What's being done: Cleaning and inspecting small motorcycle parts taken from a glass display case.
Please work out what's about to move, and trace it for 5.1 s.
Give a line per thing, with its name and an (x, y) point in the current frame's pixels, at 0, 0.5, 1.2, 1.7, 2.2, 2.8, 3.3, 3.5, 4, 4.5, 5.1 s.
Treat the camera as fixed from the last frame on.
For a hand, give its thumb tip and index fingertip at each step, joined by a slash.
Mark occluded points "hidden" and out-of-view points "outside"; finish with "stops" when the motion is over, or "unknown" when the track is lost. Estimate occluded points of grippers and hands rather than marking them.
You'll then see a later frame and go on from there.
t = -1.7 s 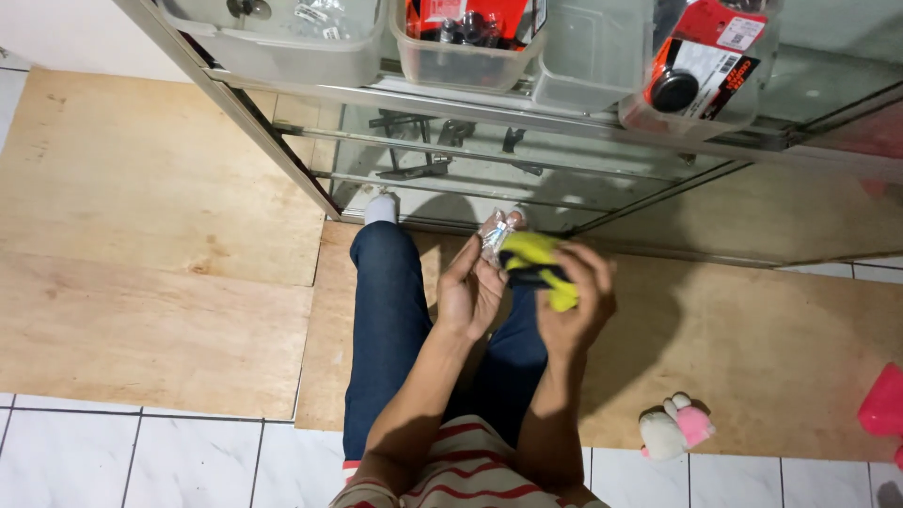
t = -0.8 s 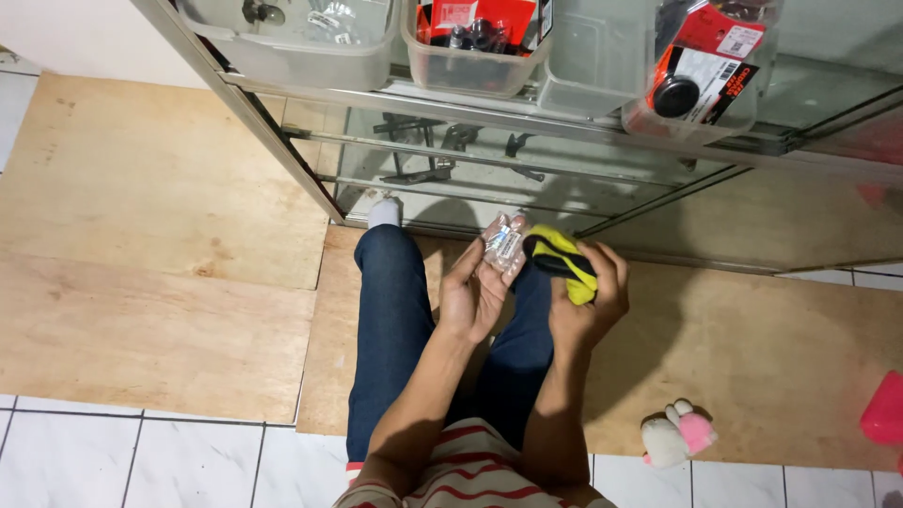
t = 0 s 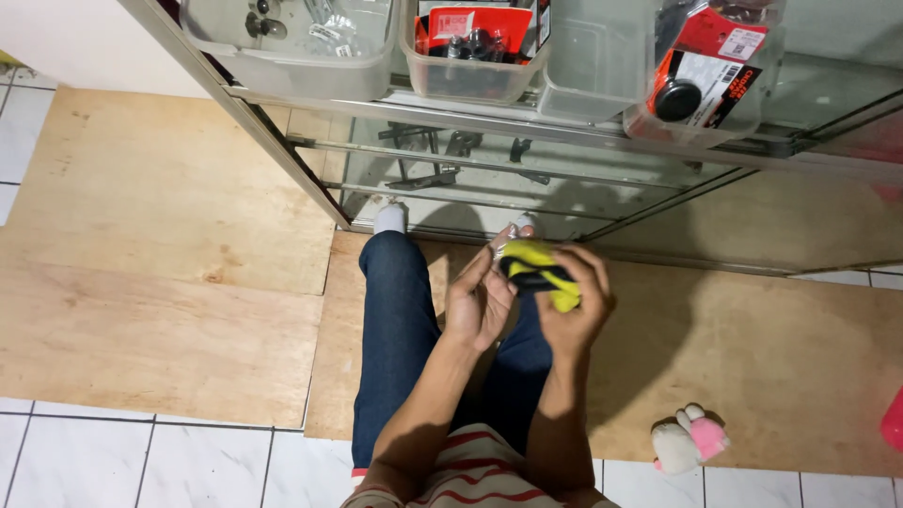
yellow and black cloth: (538, 271) (555, 265) (541, 272) (528, 274) (536, 274) (512, 282) (516, 278) (567, 262) (570, 261) (571, 260) (564, 270)
small clear packet of metal parts with blue label: (504, 246) (507, 255) (500, 245) (500, 239) (499, 240) (510, 241) (519, 244) (511, 254) (513, 256) (515, 262) (502, 255)
right hand: (540, 275)/(554, 255) (556, 276)/(568, 250) (550, 274)/(565, 254) (542, 278)/(554, 253) (542, 279)/(556, 251) (531, 283)/(543, 255) (534, 276)/(547, 254) (566, 269)/(583, 248) (568, 270)/(585, 250) (567, 265)/(589, 250) (556, 272)/(578, 255)

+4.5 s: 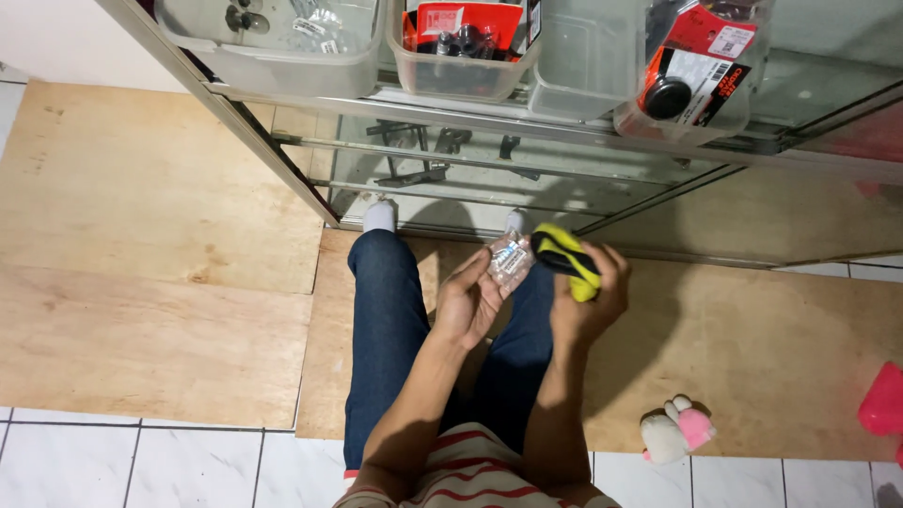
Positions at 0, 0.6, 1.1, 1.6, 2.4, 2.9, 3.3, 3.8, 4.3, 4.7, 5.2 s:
yellow and black cloth: (566, 257) (558, 268) (566, 276) (558, 265) (528, 272) (549, 312) (546, 308) (518, 310) (542, 293) (521, 275) (517, 270)
small clear packet of metal parts with blue label: (509, 260) (497, 253) (499, 222) (501, 252) (511, 236) (515, 263) (521, 272) (509, 274) (476, 247) (480, 243) (481, 238)
left hand: (485, 252)/(512, 238) (471, 249)/(501, 230) (468, 231)/(494, 203) (475, 250)/(500, 227) (483, 252)/(508, 228) (499, 260)/(505, 256) (509, 283)/(511, 275) (485, 262)/(513, 250) (455, 241)/(465, 220) (469, 245)/(491, 229) (467, 247)/(493, 228)
right hand: (561, 263)/(584, 247) (551, 270)/(573, 253) (559, 274)/(585, 260) (558, 272)/(572, 251) (536, 277)/(553, 253) (560, 326)/(548, 251) (554, 327)/(542, 268) (528, 327)/(519, 288) (533, 304)/(545, 272) (530, 277)/(538, 257) (528, 274)/(536, 254)

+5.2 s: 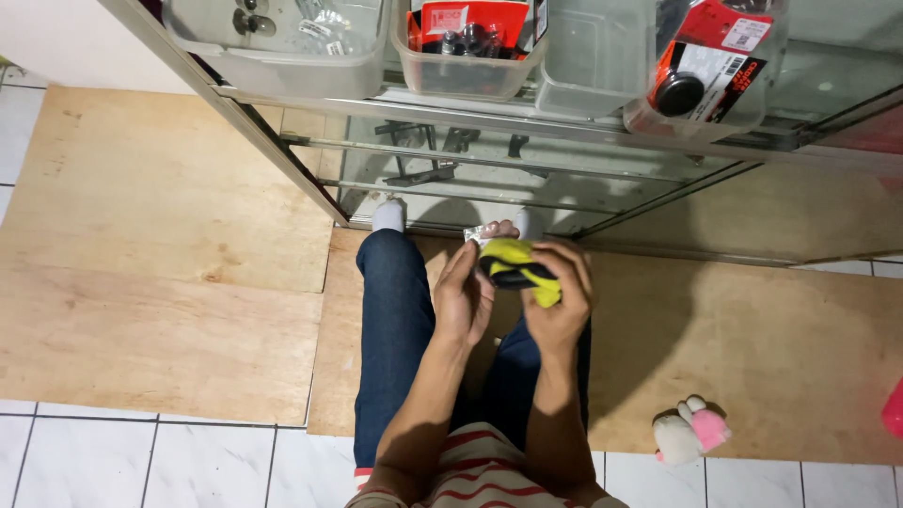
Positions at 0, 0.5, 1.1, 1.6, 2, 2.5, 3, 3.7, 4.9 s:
yellow and black cloth: (519, 268) (522, 267) (533, 264) (491, 280) (548, 260) (551, 262) (494, 280) (513, 283) (547, 265)
small clear packet of metal parts with blue label: (483, 236) (491, 235) (486, 247) (483, 239) (498, 247) (498, 249) (493, 238) (500, 240) (501, 249)
left hand: (469, 245)/(494, 226) (482, 257)/(502, 233) (463, 244)/(498, 229) (449, 242)/(490, 223) (471, 248)/(500, 233) (473, 247)/(501, 237) (450, 244)/(499, 234) (481, 256)/(495, 240) (486, 259)/(508, 244)
right hand: (530, 272)/(538, 251) (530, 273)/(542, 252) (535, 268)/(550, 250) (504, 291)/(508, 260) (549, 274)/(565, 247) (546, 273)/(564, 248) (501, 289)/(508, 261) (517, 279)/(530, 263) (551, 267)/(563, 254)

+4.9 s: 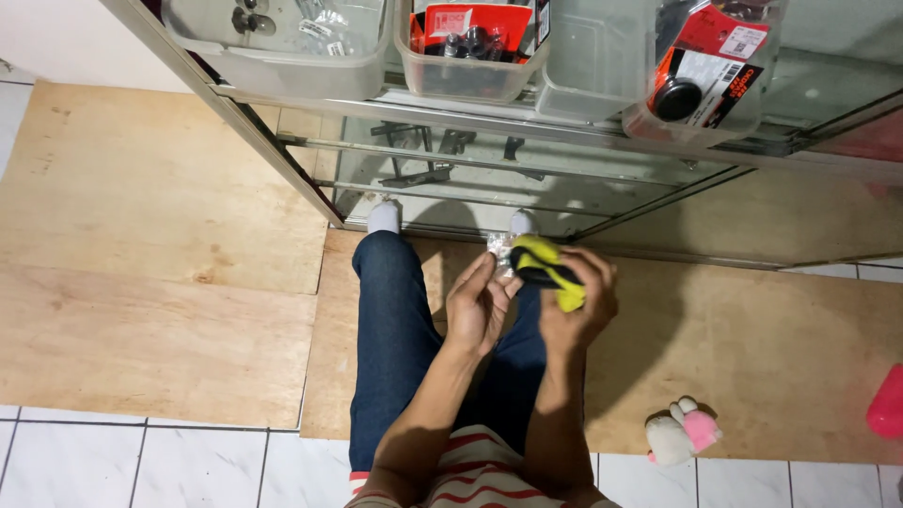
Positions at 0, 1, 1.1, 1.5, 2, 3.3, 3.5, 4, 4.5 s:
yellow and black cloth: (547, 268) (541, 273) (559, 267) (541, 272) (552, 266) (525, 258) (487, 247) (488, 238) (487, 239)
small clear packet of metal parts with blue label: (501, 251) (494, 249) (499, 251) (495, 250) (501, 254) (527, 238) (580, 168) hidden hidden
left hand: (486, 261)/(508, 246) (479, 268)/(499, 255) (476, 260)/(497, 245) (482, 259)/(500, 246) (481, 262)/(499, 251) (498, 227)/(500, 227) (565, 154)/(561, 145) (575, 25)/(591, 11) (560, 73)/(569, 44)
right hand: (551, 270)/(564, 257) (541, 273)/(556, 260) (554, 267)/(572, 255) (541, 271)/(557, 260) (549, 266)/(568, 253) (514, 259)/(528, 238) (490, 257)/(500, 236) (487, 246)/(501, 227) (489, 248)/(498, 227)

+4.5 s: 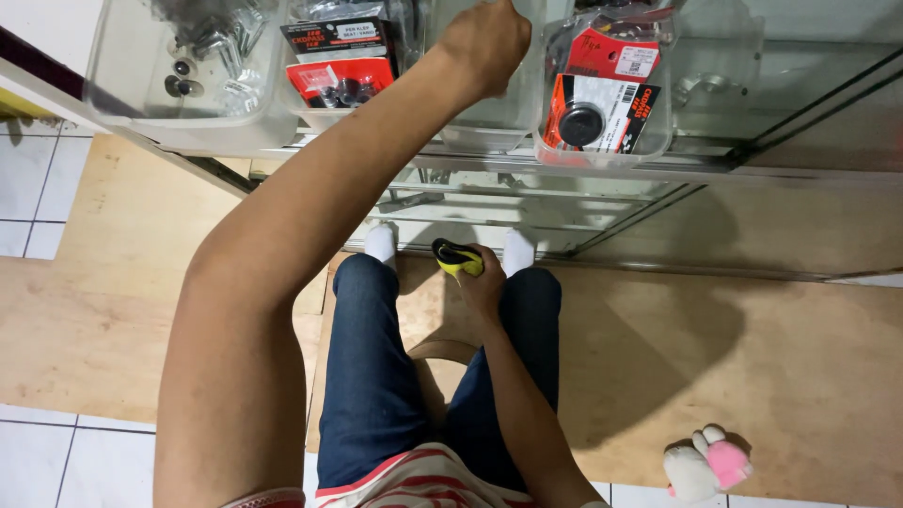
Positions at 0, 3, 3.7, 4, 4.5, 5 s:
yellow and black cloth: (457, 258) (471, 266) (483, 258) (440, 275) (482, 267) (464, 315)
small clear packet of metal parts: hidden hidden (419, 255) (439, 247) (400, 248) (419, 273)
right hand: (460, 267)/(468, 245) (472, 276)/(479, 252) (481, 272)/(493, 246) (457, 281)/(452, 263) (477, 265)/(498, 249) (482, 309)/(480, 293)

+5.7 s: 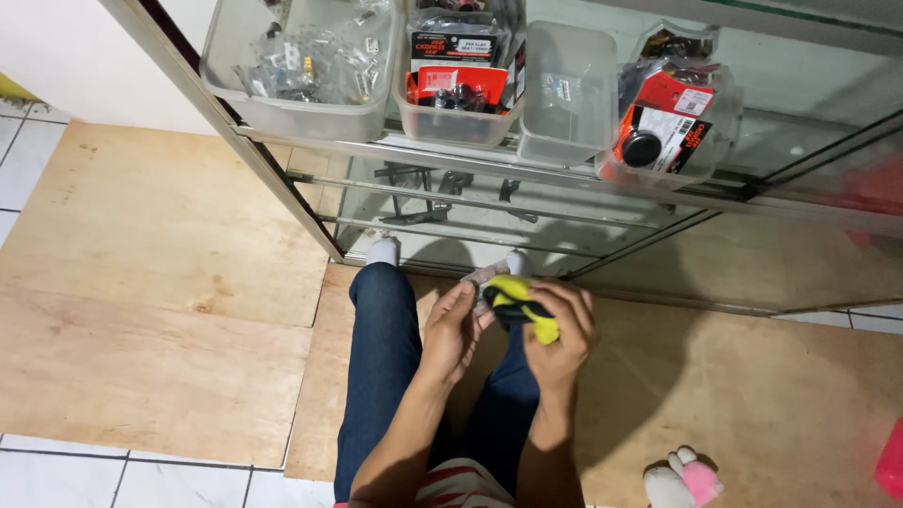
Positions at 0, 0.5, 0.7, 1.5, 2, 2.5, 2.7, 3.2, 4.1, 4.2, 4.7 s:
yellow and black cloth: (521, 305) (512, 309) (537, 304) (502, 318) (489, 323) (499, 326) (516, 308) (503, 315) (525, 316) (492, 323) (504, 322)
right hand: (534, 311)/(532, 290) (525, 314)/(524, 294) (547, 315)/(549, 290) (523, 323)/(520, 301) (511, 322)/(511, 304) (515, 320)/(520, 305) (525, 313)/(531, 294) (518, 319)/(519, 300) (535, 314)/(542, 300) (516, 319)/(517, 305) (522, 317)/(526, 302)

